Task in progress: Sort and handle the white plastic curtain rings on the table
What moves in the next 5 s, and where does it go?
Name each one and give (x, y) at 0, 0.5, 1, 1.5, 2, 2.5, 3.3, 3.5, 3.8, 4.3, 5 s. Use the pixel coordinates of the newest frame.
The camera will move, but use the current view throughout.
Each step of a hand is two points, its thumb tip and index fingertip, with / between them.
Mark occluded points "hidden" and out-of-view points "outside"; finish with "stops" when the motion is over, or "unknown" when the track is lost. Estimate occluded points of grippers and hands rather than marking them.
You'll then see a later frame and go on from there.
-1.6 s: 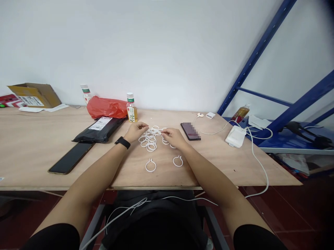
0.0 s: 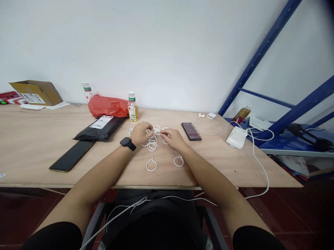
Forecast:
white plastic curtain ring: hidden hidden hidden (148, 130) (160, 135) (160, 136) (159, 137) (160, 136) (157, 131) hidden hidden
left hand: (152, 130)/(152, 131) (136, 129)/(134, 129) (145, 132)/(143, 134) (146, 128)/(149, 127) (159, 133)/(160, 133) (160, 134)/(160, 134) (161, 134)/(160, 135) (161, 133)/(160, 134) (156, 132)/(157, 132) (138, 127)/(138, 126) (151, 131)/(151, 130)

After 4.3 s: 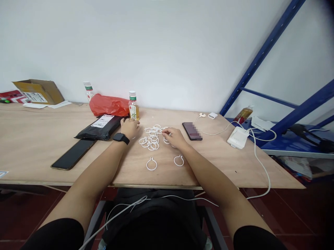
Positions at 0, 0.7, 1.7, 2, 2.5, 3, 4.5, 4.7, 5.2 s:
white plastic curtain ring: hidden (151, 131) (160, 131) (161, 133) (161, 135) (161, 135) hidden hidden hidden
left hand: (139, 126)/(139, 125) (152, 130)/(152, 130) (161, 132)/(161, 128) (163, 134)/(160, 132) (160, 133)/(162, 132) (160, 134)/(160, 135) (142, 128)/(142, 127) (145, 131)/(146, 132) (144, 137)/(145, 139)

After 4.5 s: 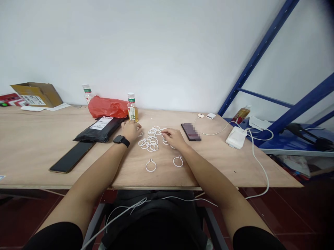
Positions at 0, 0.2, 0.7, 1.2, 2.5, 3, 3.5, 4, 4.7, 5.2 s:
white plastic curtain ring: (142, 143) (142, 143) (144, 141) (146, 140) (158, 137) (159, 139) (159, 138) (159, 138) (152, 131) hidden
left hand: (141, 129)/(141, 128) (144, 132)/(145, 133) (143, 139)/(144, 140) (144, 139)/(146, 138) (157, 135)/(158, 136) (159, 136)/(159, 137) (159, 135)/(159, 136) (160, 136)/(160, 138) (149, 131)/(150, 129) (148, 137)/(149, 137)

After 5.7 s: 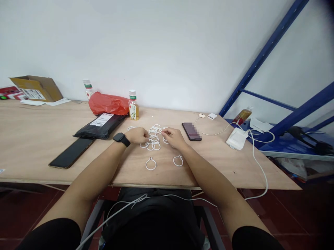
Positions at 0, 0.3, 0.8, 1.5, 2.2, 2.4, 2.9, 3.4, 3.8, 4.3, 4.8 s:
white plastic curtain ring: (148, 140) (150, 137) (157, 136) (158, 138) (160, 138) (160, 137) (160, 137) (161, 137) (159, 130) hidden hidden
left hand: (146, 139)/(146, 141) (147, 140)/(147, 140) (160, 135)/(159, 133) (163, 136)/(158, 133) (162, 134)/(159, 133) (162, 133)/(159, 133) (162, 135)/(160, 134) (162, 135)/(159, 135) (160, 132)/(157, 131) (144, 129)/(143, 130) (151, 135)/(153, 136)

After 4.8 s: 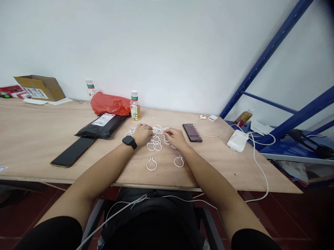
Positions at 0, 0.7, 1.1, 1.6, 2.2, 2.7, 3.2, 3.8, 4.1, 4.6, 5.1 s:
white plastic curtain ring: (153, 137) (160, 135) (161, 133) (161, 136) (161, 137) (160, 132) (146, 130) hidden hidden hidden hidden
white plastic curtain ring: hidden hidden hidden hidden hidden hidden hidden (154, 140) (153, 137) (160, 133) (162, 137)
left hand: (152, 135)/(154, 137) (162, 137)/(161, 137) (162, 135)/(161, 134) (162, 134)/(161, 135) (163, 134)/(160, 136) (162, 132)/(162, 132) (147, 129)/(147, 129) (154, 139)/(153, 138) (152, 136)/(151, 137) (157, 133)/(160, 133) (160, 134)/(162, 134)

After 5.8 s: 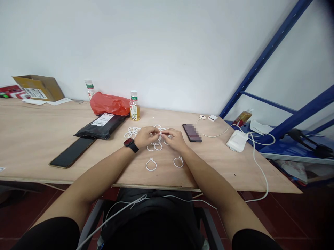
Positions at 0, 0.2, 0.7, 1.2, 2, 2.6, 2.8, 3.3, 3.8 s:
white plastic curtain ring: (160, 137) (160, 137) (161, 137) (161, 138) (150, 130) hidden hidden hidden hidden
white plastic curtain ring: hidden hidden hidden (158, 146) (158, 146) (158, 146) (158, 145) (164, 142) (164, 138)
left hand: (160, 134)/(159, 134) (161, 134)/(160, 134) (160, 134)/(159, 135) (162, 135)/(160, 137) (150, 129)/(150, 130) (156, 140)/(159, 136) (156, 138)/(159, 136) (161, 136)/(163, 134) (162, 134)/(161, 133)
right hand: (162, 134)/(159, 133) (162, 133)/(159, 133) (163, 134)/(159, 133) (163, 135)/(161, 135) (166, 138)/(160, 138) (163, 141)/(159, 141) (163, 140)/(158, 140) (163, 134)/(159, 133) (163, 134)/(160, 131)

